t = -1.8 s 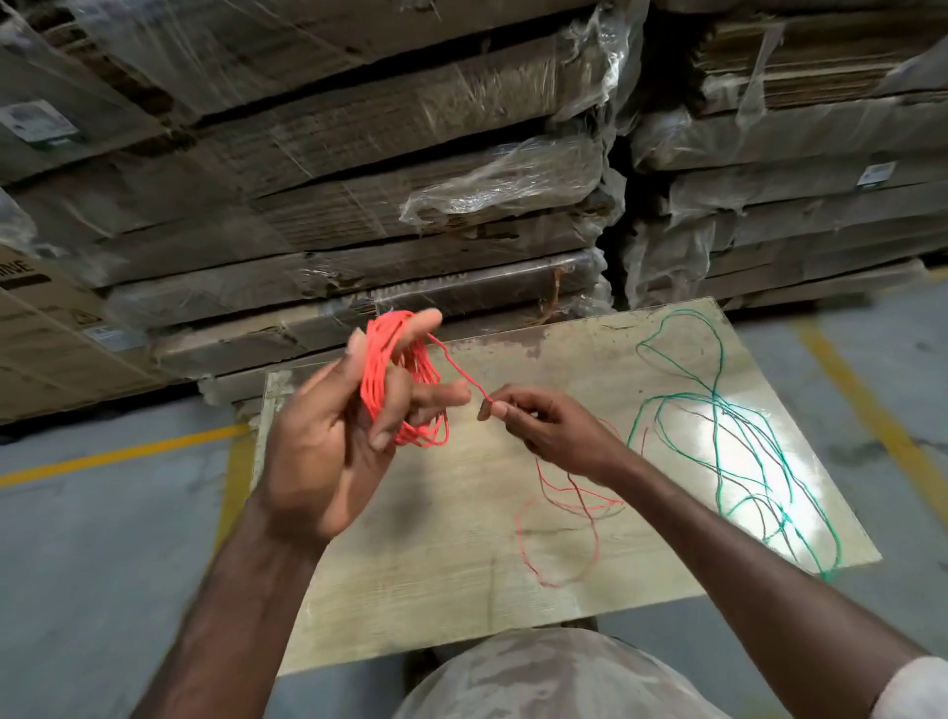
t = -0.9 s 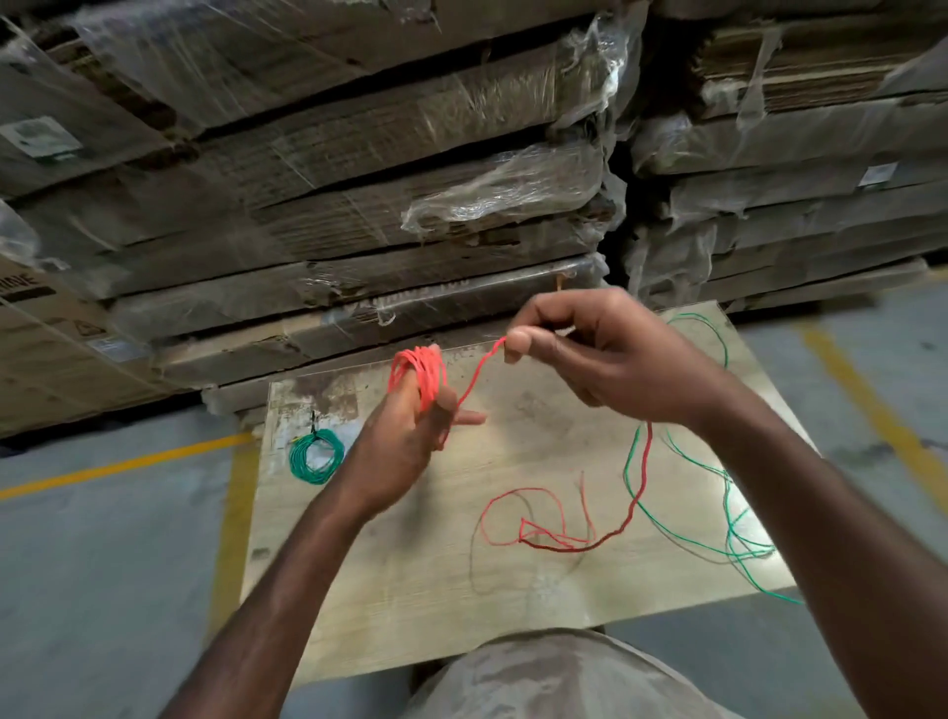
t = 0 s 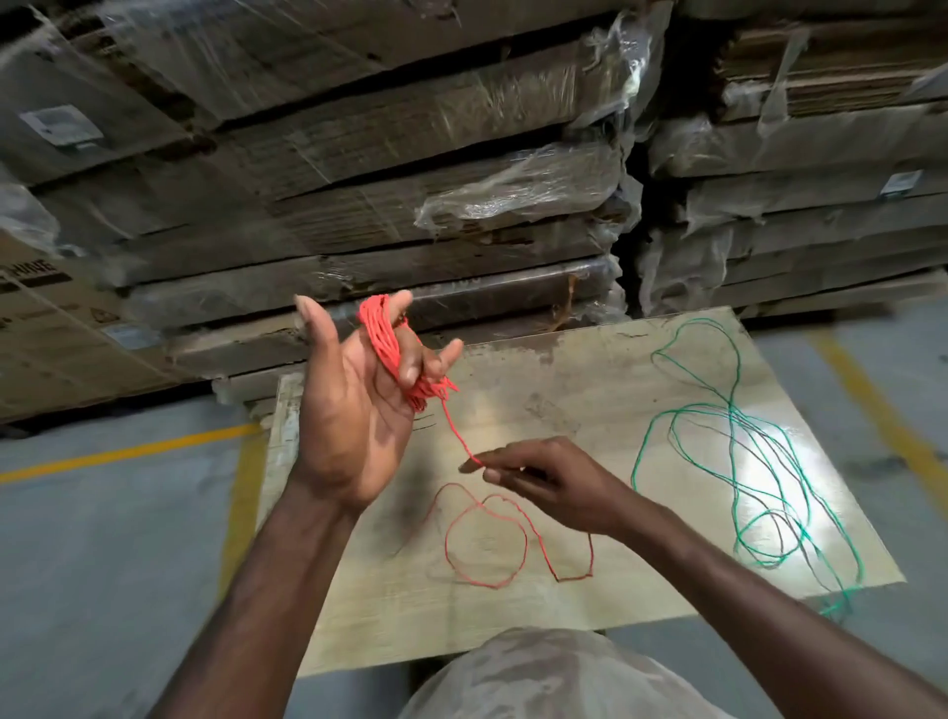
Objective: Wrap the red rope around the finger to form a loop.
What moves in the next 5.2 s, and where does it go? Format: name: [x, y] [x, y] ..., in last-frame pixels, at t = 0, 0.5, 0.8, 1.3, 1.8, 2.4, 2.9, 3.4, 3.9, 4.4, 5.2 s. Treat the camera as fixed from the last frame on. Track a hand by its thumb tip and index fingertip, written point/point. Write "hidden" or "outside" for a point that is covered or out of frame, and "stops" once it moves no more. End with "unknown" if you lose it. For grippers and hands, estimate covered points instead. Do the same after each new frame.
red rope: [393, 348] [413, 356] [468, 394] [438, 382] [418, 360] [512, 433] [465, 413] [426, 364] [471, 404] [470, 463] [396, 370]
left hand: [313, 307]/[424, 302] [452, 371]/[439, 361] [488, 406]/[501, 424] [419, 365]/[481, 338] [410, 341]/[464, 350] [527, 445]/[558, 426] [418, 368]/[528, 371] [381, 320]/[495, 332] [504, 409]/[514, 429] [471, 443]/[522, 436] [370, 336]/[444, 325]
right hand: [489, 470]/[470, 467] [523, 451]/[513, 457] [546, 309]/[547, 323] [510, 432]/[499, 444] [509, 502]/[489, 506] [544, 356]/[558, 361] [525, 397]/[511, 404] [494, 515]/[469, 505] [541, 325]/[541, 342] [543, 352]/[543, 349] [463, 529]/[446, 523]

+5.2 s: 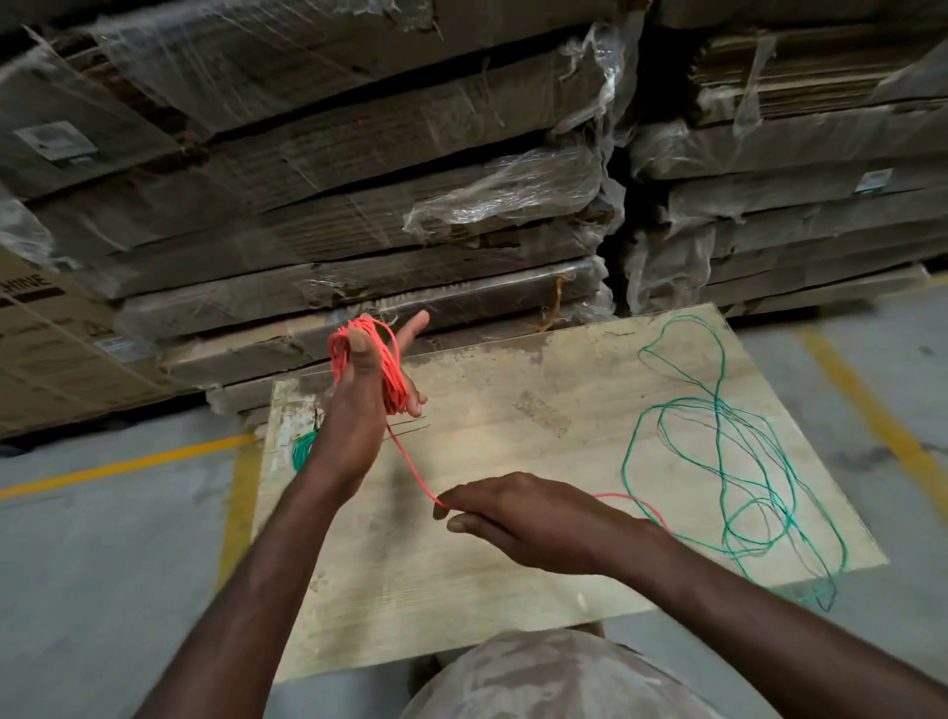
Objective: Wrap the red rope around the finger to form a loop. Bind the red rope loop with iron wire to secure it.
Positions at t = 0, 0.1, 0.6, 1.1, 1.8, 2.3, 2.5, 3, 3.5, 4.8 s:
red rope: [384, 363] [376, 362] [474, 446] [394, 394] [431, 404] [495, 489] [502, 480] [545, 453] [487, 466] [339, 478]
left hand: [357, 328]/[430, 321] [377, 347]/[438, 335] [455, 423]/[529, 413] [326, 368]/[440, 332] [441, 408]/[472, 459] [486, 438]/[517, 505] [492, 425]/[509, 483] [491, 387]/[503, 424] [463, 443]/[471, 439] [309, 463]/[318, 460]
right hand: [452, 514]/[436, 511] [453, 496]/[442, 498] [500, 333]/[500, 338] [468, 432]/[446, 418] [455, 450]/[468, 458] [487, 454]/[517, 470] [497, 445]/[523, 458] [551, 418]/[528, 416] [489, 431]/[477, 420] [420, 435]/[416, 436]

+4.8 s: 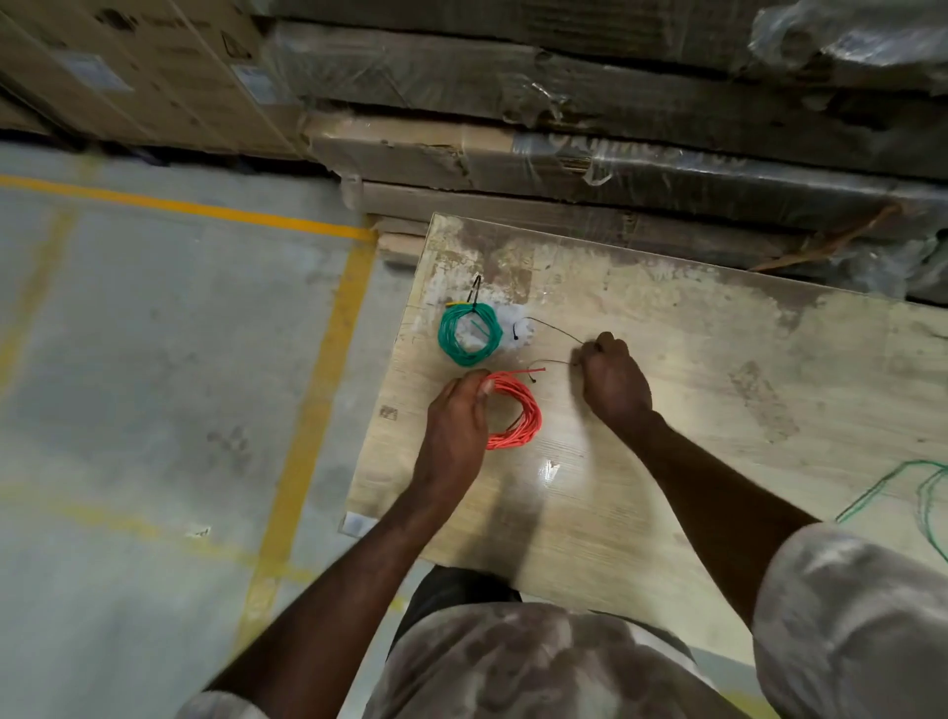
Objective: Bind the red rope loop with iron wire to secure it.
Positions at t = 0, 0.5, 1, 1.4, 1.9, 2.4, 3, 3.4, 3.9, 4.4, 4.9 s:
red rope: [511, 411] [594, 422] [766, 492] [860, 543] [860, 585] [856, 605] [849, 606] [855, 599] [860, 595] [860, 600] [853, 603]
black wire tie: [550, 362] [640, 448] [755, 482] [847, 530] [906, 547] [915, 541] [922, 533] [936, 525] [941, 521] outside [943, 538]
left hand: [482, 381]/[488, 373] [559, 400]/[566, 378] [724, 475]/[730, 435] [856, 479]/[839, 451] [874, 503]/[843, 541] [885, 513]/[877, 493] [884, 504]/[866, 474] [886, 500]/[875, 467] [892, 501]/[887, 460] [898, 507]/[887, 472] [887, 512]/[876, 473]
right hand: [601, 370]/[593, 366] [681, 486]/[682, 495] [773, 521]/[753, 529] [861, 575]/[852, 572] outside outside outside outside outside outside outside

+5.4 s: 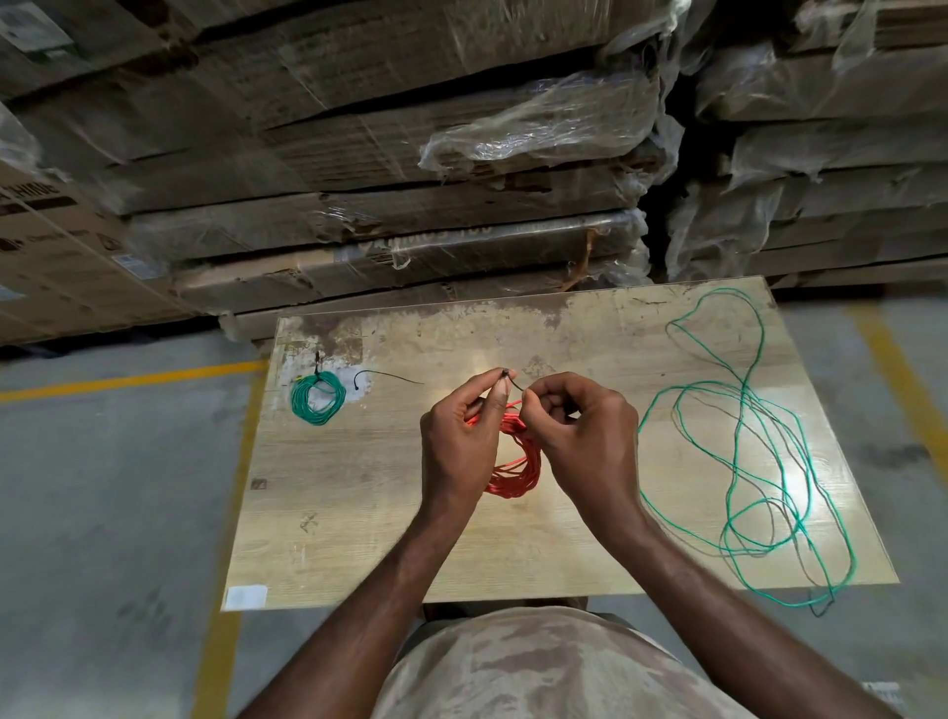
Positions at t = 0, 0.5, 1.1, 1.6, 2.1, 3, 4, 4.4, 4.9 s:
red rope: [508, 451] [509, 451] [509, 451] [510, 452] [517, 458] [487, 475] [455, 465] [385, 463] [315, 463]
black wire tie: [512, 381] [518, 380] [516, 384] [517, 382] [522, 379] [516, 401] [478, 384] [359, 390] [302, 403]
left hand: [498, 383]/[498, 366] [501, 385]/[498, 363] [499, 385]/[497, 366] [502, 387]/[498, 365] [513, 394]/[511, 369] [506, 403]/[508, 416] [444, 422]/[451, 424] [351, 425]/[357, 420] [288, 438]/[291, 432]
right hand: [531, 399]/[527, 403] [536, 391]/[532, 394] [533, 402]/[529, 403] [532, 399]/[529, 402] [533, 387]/[531, 389] [516, 390]/[519, 391] [492, 318]/[493, 319] [375, 402]/[390, 378] [308, 467]/[310, 467]

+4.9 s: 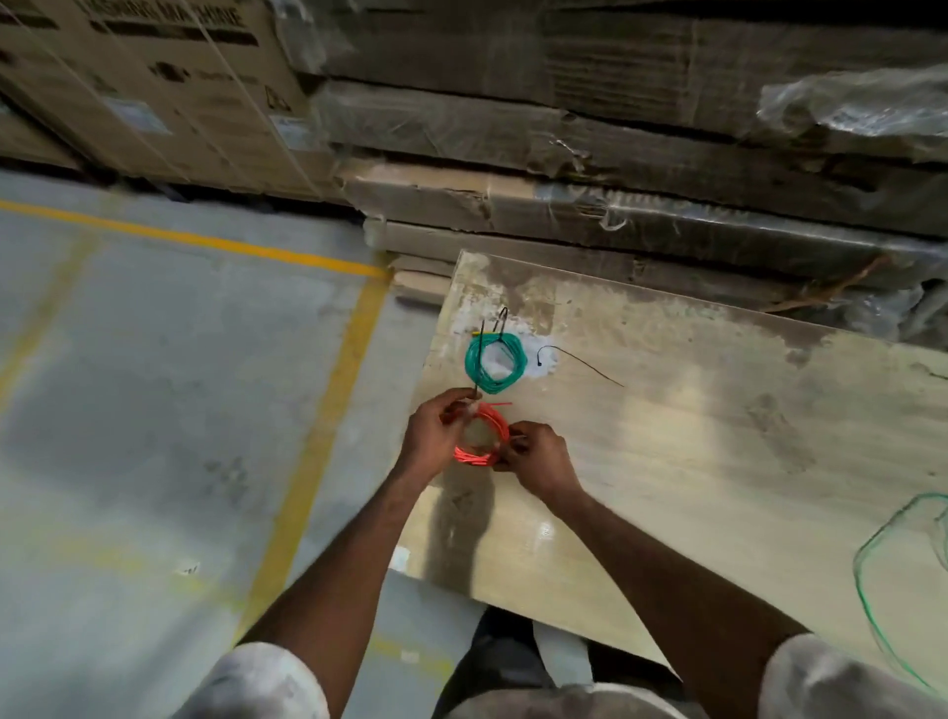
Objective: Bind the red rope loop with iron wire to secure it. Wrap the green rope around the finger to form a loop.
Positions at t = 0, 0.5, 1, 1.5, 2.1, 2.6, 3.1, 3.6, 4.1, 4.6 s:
long green rope: [904, 571] [904, 571] [904, 571] [904, 571] [904, 571] [904, 571] [937, 548] outside outside outside
left hand: [478, 411]/[478, 402] [472, 423]/[465, 401] [483, 410]/[489, 389] [669, 466]/[684, 463] outside outside outside outside outside outside
right hand: [496, 452]/[497, 453] [491, 434]/[506, 454] [574, 415]/[571, 419] [738, 521]/[729, 521] outside outside outside outside outside outside

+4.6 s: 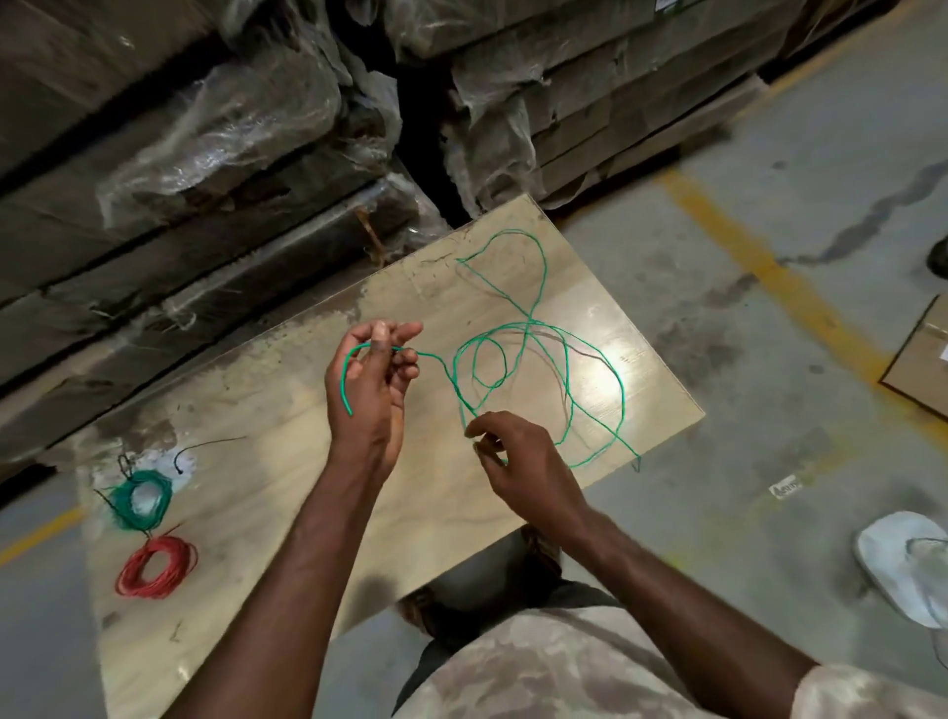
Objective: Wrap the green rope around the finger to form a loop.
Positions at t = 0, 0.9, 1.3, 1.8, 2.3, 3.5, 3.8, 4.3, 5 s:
long green rope: [526, 356] [510, 365] [520, 370] [507, 371] [513, 376] [519, 381] [492, 377] [497, 374] [490, 387]
left hand: [383, 329]/[393, 333] [388, 365]/[382, 362] [447, 412]/[445, 415] [414, 374]/[406, 369] [429, 320]/[420, 311] [440, 442]/[445, 436] [408, 440]/[418, 428] [311, 442]/[258, 401] [299, 507]/[308, 509]
right hand: [486, 448]/[470, 435] [455, 457]/[452, 429] [475, 476]/[455, 397] [497, 491]/[442, 503] [495, 512]/[465, 515] [632, 375]/[626, 364] [529, 327]/[498, 312] [365, 495]/[289, 460] [377, 441]/[339, 440]

